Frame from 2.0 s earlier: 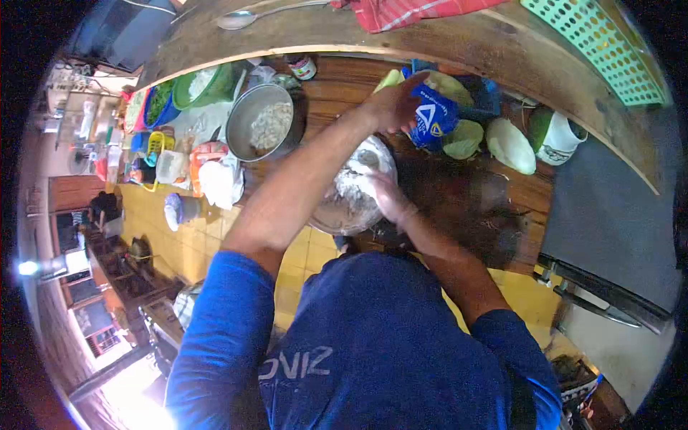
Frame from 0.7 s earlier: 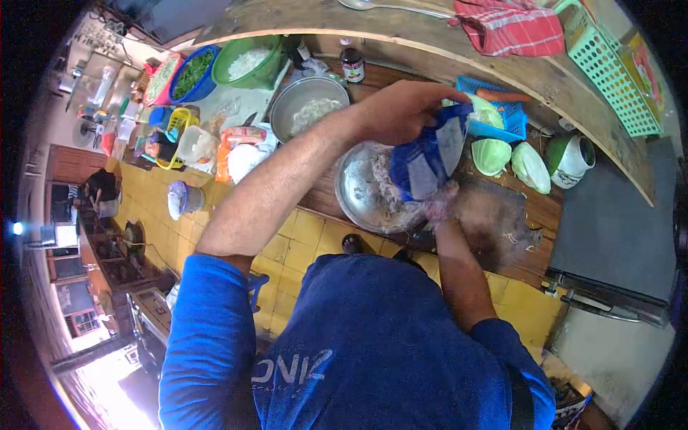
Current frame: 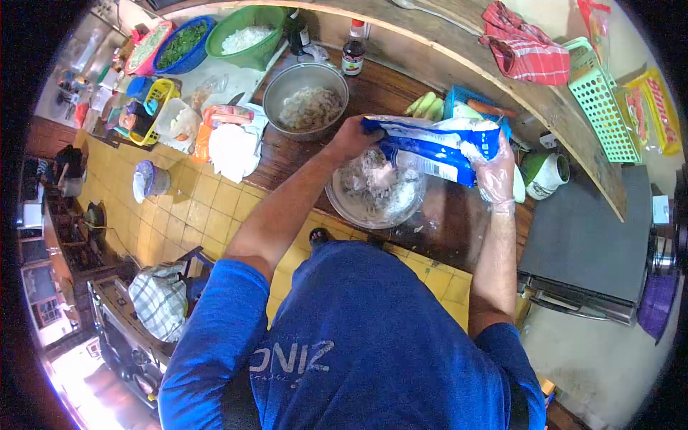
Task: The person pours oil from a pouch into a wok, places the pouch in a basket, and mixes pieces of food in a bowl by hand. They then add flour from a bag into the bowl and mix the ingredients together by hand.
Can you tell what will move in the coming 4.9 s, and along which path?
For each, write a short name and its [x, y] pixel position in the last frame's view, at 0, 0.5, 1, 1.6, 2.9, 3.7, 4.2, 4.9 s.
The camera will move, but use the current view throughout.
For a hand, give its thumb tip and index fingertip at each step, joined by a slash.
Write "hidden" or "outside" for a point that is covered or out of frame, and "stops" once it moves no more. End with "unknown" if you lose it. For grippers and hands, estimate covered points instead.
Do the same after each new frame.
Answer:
blue flour bag: [435, 147] [425, 140] [414, 137] [431, 145] [457, 138] [451, 124] stops
left hand: [384, 132]/[387, 123] [384, 126]/[388, 117] [405, 160]/[399, 125] [415, 159]/[412, 130] [462, 99]/[467, 102] [309, 207]/[310, 202] [336, 206]/[326, 190] [336, 204]/[329, 195]
right hand: [462, 145]/[474, 123] [451, 130]/[461, 114] [419, 129]/[428, 109] [446, 134]/[454, 120] [476, 173]/[457, 180] [367, 175]/[365, 155] [381, 162]/[376, 151] [362, 172]/[354, 157]

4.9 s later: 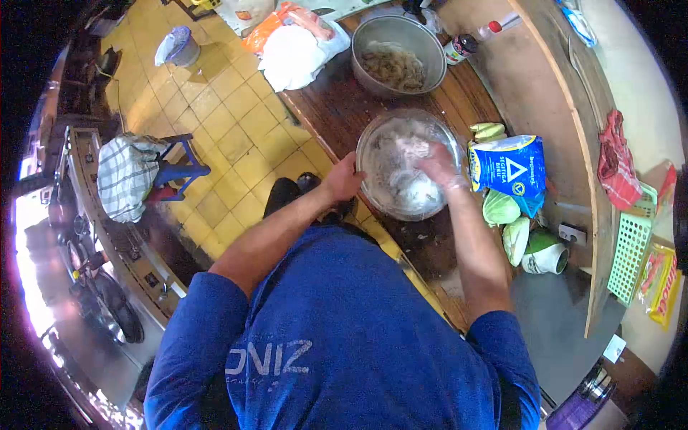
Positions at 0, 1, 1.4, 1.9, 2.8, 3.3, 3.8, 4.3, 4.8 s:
right hand: [412, 157]/[412, 138] [422, 188]/[422, 154] [414, 165]/[420, 141] [437, 163]/[434, 145] [404, 163]/[404, 140] [403, 186]/[410, 146] [437, 165]/[437, 144] [395, 174]/[394, 149] [438, 176]/[432, 142]

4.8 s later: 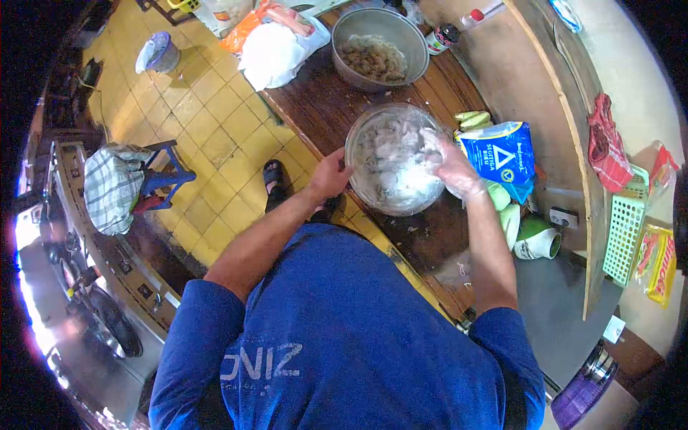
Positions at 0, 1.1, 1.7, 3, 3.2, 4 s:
right hand: [425, 167]/[418, 133] [374, 151]/[384, 128] [368, 165]/[374, 145] [416, 160]/[418, 135] [426, 158]/[424, 132] [393, 149]/[409, 136]

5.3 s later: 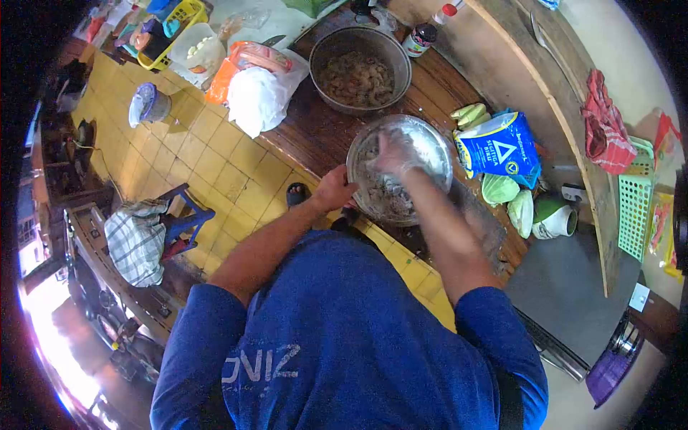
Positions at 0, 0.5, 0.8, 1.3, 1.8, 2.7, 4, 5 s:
left hand: [355, 183]/[355, 172] [357, 182]/[358, 172] [354, 181]/[356, 169] [355, 184]/[353, 173] [356, 181]/[354, 166] [355, 182]/[358, 169] [356, 197]/[356, 180] [355, 182]/[353, 174]
right hand: [376, 161]/[382, 132] [391, 167]/[389, 144] [419, 164]/[418, 141] [390, 171]/[407, 147] [412, 168]/[420, 150] [428, 169]/[433, 158] [410, 180]/[410, 162] [408, 176]/[410, 163]

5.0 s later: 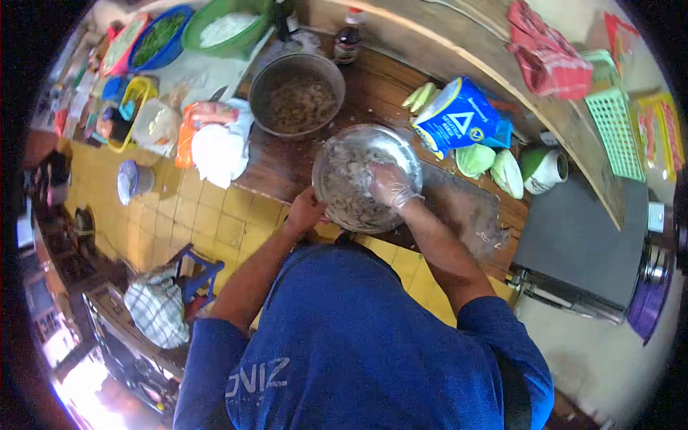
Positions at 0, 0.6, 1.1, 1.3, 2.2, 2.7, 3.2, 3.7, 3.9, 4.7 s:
blue flour bag: [457, 118] [457, 118] [465, 129] [466, 126] [487, 180] [451, 189] [447, 162] [396, 150] [412, 169] [417, 168]
left hand: [327, 200]/[324, 193] [428, 137]/[438, 120] [484, 107]/[482, 96] [487, 93]/[473, 88] [520, 173]/[561, 168] [400, 160]/[405, 155] [397, 131]/[407, 124] [361, 172]/[371, 136] [379, 191]/[387, 159] [384, 165]/[385, 142]
right hand: [371, 178]/[370, 165] [371, 182]/[375, 175] [417, 206]/[414, 193] [453, 203]/[449, 196] [488, 218]/[463, 184] [488, 214]/[490, 204] [488, 181]/[491, 173] [430, 162]/[437, 146] [446, 175]/[451, 157] [462, 181]/[465, 168]

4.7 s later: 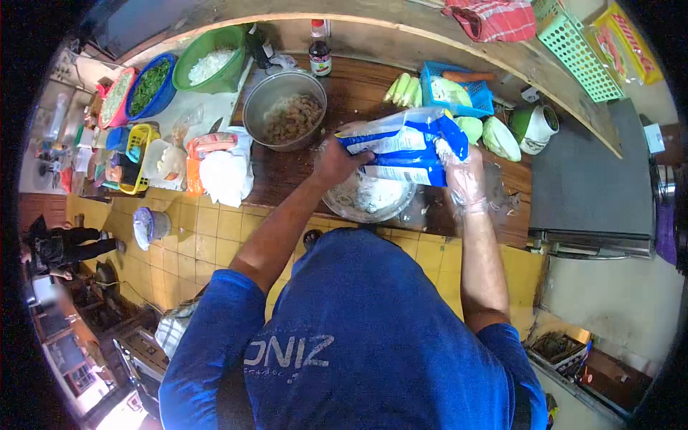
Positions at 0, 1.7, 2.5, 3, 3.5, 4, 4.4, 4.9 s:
blue flour bag: [403, 145] [425, 100] stops
left hand: [373, 149]/[369, 129] [411, 76]/[412, 74] [259, 253]/[261, 250] [333, 204]/[327, 201] [332, 200]/[330, 200] stops
right hand: [442, 140]/[443, 130] [407, 172]/[405, 165] [365, 148]/[368, 141] [349, 170]/[345, 146] [339, 188]/[333, 176] [359, 179]/[344, 166] [362, 161]/[346, 147] [360, 176]/[346, 167]

